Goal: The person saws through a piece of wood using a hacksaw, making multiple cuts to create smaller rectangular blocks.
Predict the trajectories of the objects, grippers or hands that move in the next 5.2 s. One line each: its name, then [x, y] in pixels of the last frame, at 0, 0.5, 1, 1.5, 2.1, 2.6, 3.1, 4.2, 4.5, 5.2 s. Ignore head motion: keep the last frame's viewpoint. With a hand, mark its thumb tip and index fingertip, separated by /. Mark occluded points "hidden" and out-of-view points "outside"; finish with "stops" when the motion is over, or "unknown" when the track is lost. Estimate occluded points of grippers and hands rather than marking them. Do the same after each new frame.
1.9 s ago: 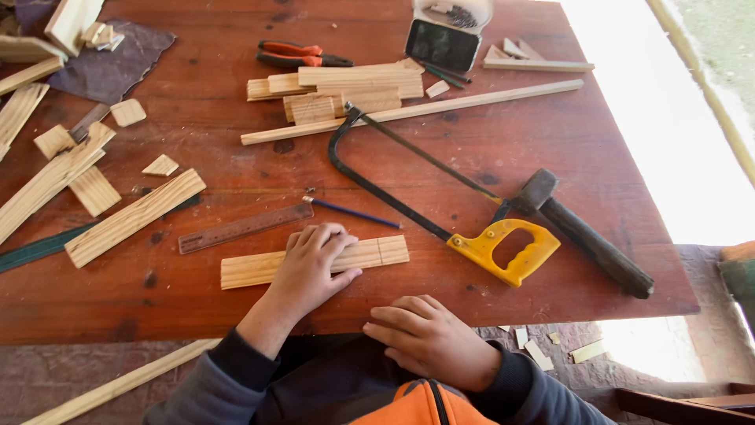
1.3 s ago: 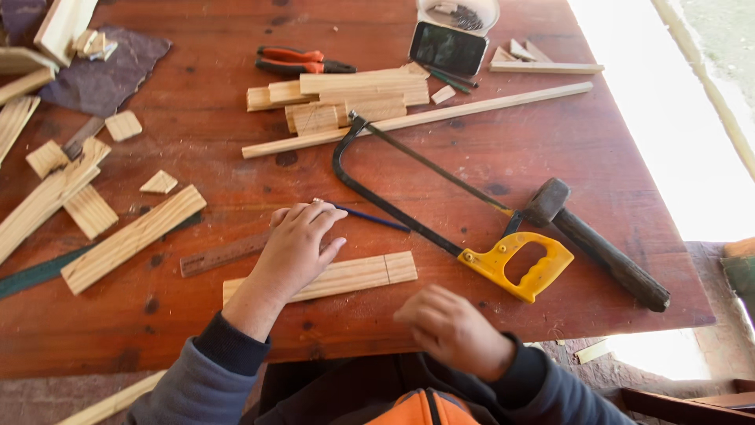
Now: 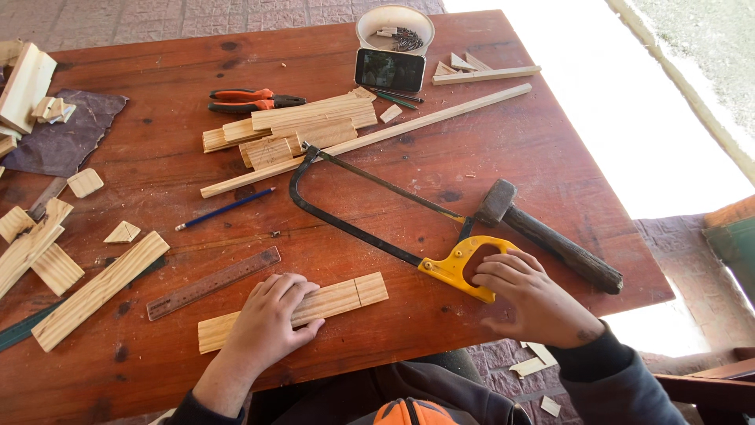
yellow-handled hacksaw: [427, 264] [441, 282] [490, 294] [527, 350] [525, 357] [520, 361] [513, 361] [504, 313] [504, 307] [528, 351]
pencil-marked pine plank: [294, 313] [311, 315] [329, 298] [386, 321] [400, 320] stops
left hand: [321, 321]/[316, 290] [340, 321]/[332, 291] [361, 303]/[350, 274] [415, 330]/[412, 295] [446, 322]/[442, 291] stops
right hand: [482, 323]/[471, 283] [481, 325]/[498, 320] [530, 365]/[526, 378] outside outside outside outside [517, 386]/[520, 403] [518, 379]/[520, 398] outside

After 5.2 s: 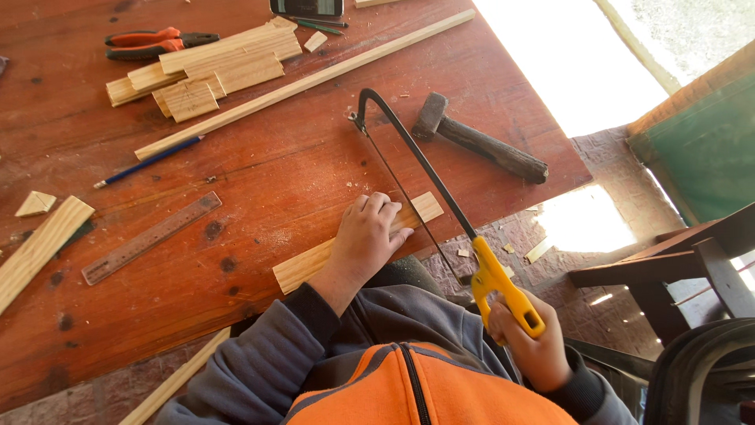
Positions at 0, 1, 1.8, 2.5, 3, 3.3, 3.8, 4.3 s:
yellow-handled hacksaw: [478, 242] [463, 218] [480, 229] [455, 202] [460, 219] [492, 255] [489, 277] [471, 258]
left hand: [409, 233]/[398, 207] [409, 232]/[400, 210] [411, 232]/[401, 207] [408, 232]/[401, 208] [411, 232]/[399, 205] [422, 249]/[412, 216] [420, 252]/[414, 223] [423, 254]/[415, 222]
right hand: [496, 304]/[499, 321] [479, 278]/[482, 302] [492, 291]/[506, 314] [469, 266]/[470, 286] [478, 281]/[486, 302] [500, 332]/[505, 343] [497, 351]/[505, 357] [475, 315]/[479, 332]

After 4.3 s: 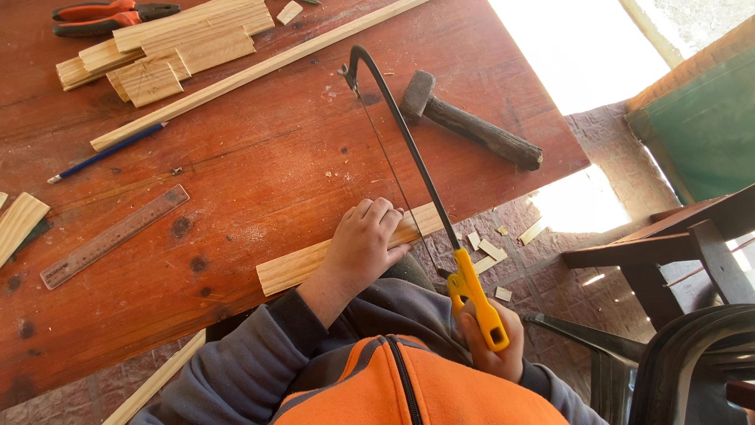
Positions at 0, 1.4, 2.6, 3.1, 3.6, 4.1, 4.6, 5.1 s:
yellow-handled hacksaw: [460, 254] [490, 263] [490, 292] [491, 295] [491, 298] [490, 261] [479, 255] [484, 260]
right hand: [463, 314]/[467, 332] [486, 319]/[483, 347] [489, 365]/[495, 374] unknown

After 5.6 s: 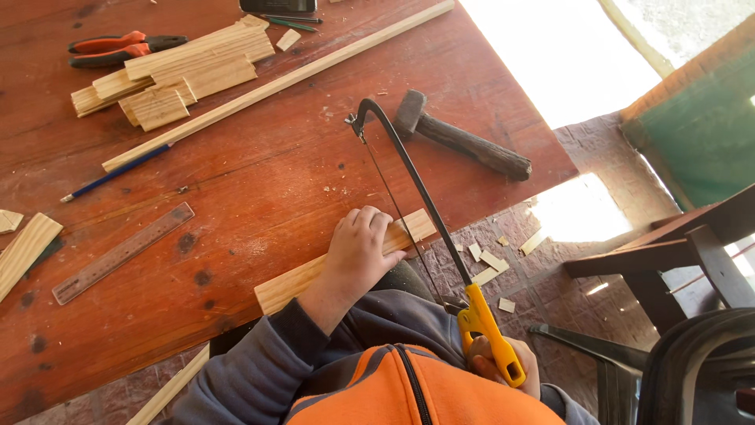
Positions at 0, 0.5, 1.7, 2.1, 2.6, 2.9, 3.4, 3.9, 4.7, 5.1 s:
yellow-handled hacksaw: [472, 289] [432, 250] [389, 217] [380, 208] [376, 211] [398, 214] [460, 215] [433, 218] [401, 218] [402, 216]
pencil-marked pine plank: [344, 262] [263, 255] [100, 144] [117, 137] [114, 133] [202, 165] [291, 203] [291, 222] stops
small pine block: [159, 110] [159, 110] [159, 110] [170, 112] [232, 137] [271, 153] [341, 181] hidden hidden hidden
small pine block: [183, 92] [183, 92] hidden [193, 110] [249, 138] [285, 155] [352, 188] [348, 178] hidden hidden
left hand: [402, 257]/[388, 226] [325, 242]/[318, 220] [177, 139]/[153, 101] [174, 134]/[158, 94] [167, 128]/[148, 90] [252, 164]/[237, 145] [349, 203]/[326, 177] [351, 211]/[328, 176] [341, 209]/[333, 187] [342, 210]/[322, 174]
right hand: [474, 359]/[484, 373] [439, 317]/[445, 333] [397, 279]/[408, 291] [386, 263]/[398, 273] [383, 267]/[395, 275] [403, 273]/[413, 283] [458, 281]/[459, 294] [446, 288]/[450, 303] [423, 288]/[435, 302] [421, 281]/[432, 302]

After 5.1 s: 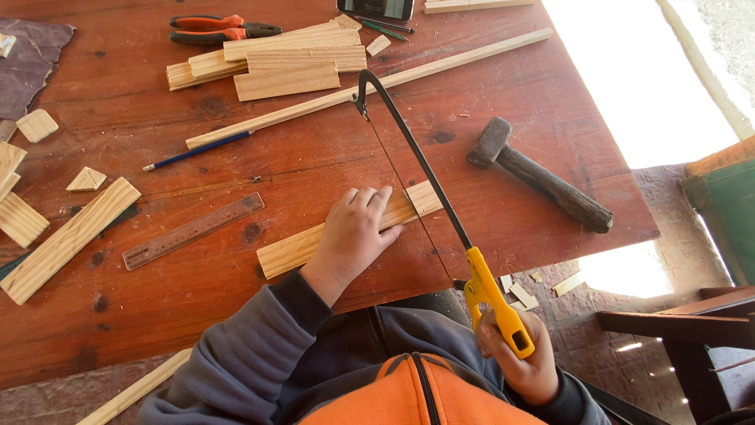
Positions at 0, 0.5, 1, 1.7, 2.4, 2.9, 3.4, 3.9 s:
yellow-handled hacksaw: [473, 253] [493, 248] [494, 253] [466, 260] [466, 230] [506, 282] [514, 302] [516, 310]
pencil-marked pine plank: [350, 229] [292, 197] [340, 212] [346, 225] [350, 225] [364, 234] [382, 246] [396, 256]
small pine block: hidden [360, 168] [341, 162] stops
left hand: [400, 227]/[388, 188] [349, 180]/[327, 153] [394, 220]/[385, 188] [404, 225]/[391, 197] [402, 222]/[390, 197] [416, 239]/[409, 211] [438, 256]/[427, 227] [452, 268]/[444, 240]
right hand: [483, 326]/[490, 350] [498, 328]/[500, 342] [500, 331]/[502, 346] [476, 342]/[483, 358] [473, 293]/[480, 320] [513, 354]/[519, 376] [510, 384]/[507, 394] [509, 383]/[508, 403]

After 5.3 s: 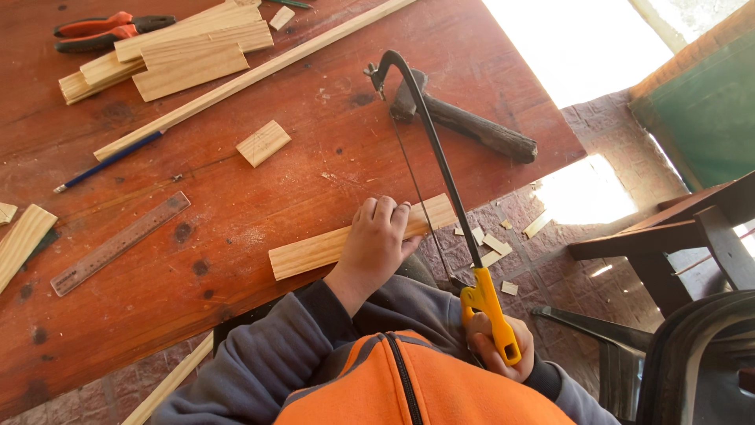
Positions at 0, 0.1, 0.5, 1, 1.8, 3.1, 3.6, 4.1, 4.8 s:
yellow-handled hacksaw: [481, 273] [475, 259] [478, 266] [471, 251] [468, 226] [448, 220] [447, 228] [439, 209] [432, 186]
pencil-marked pine plank: [362, 236] [362, 238] [363, 237] [352, 227] [350, 230] [334, 226] stops
left hand: [420, 239]/[405, 206] [420, 240]/[407, 205] [418, 241]/[406, 209] [410, 227]/[396, 198] [406, 226]/[392, 197] [391, 217]/[375, 195] stops
right hand: [476, 335]/[478, 349] [474, 320]/[474, 335] [475, 325]/[478, 337] [469, 315]/[469, 333] [479, 301]/[480, 316] [471, 293]/[470, 273] [469, 296]/[467, 280] [461, 275]/[459, 260] [451, 254]/[451, 227]

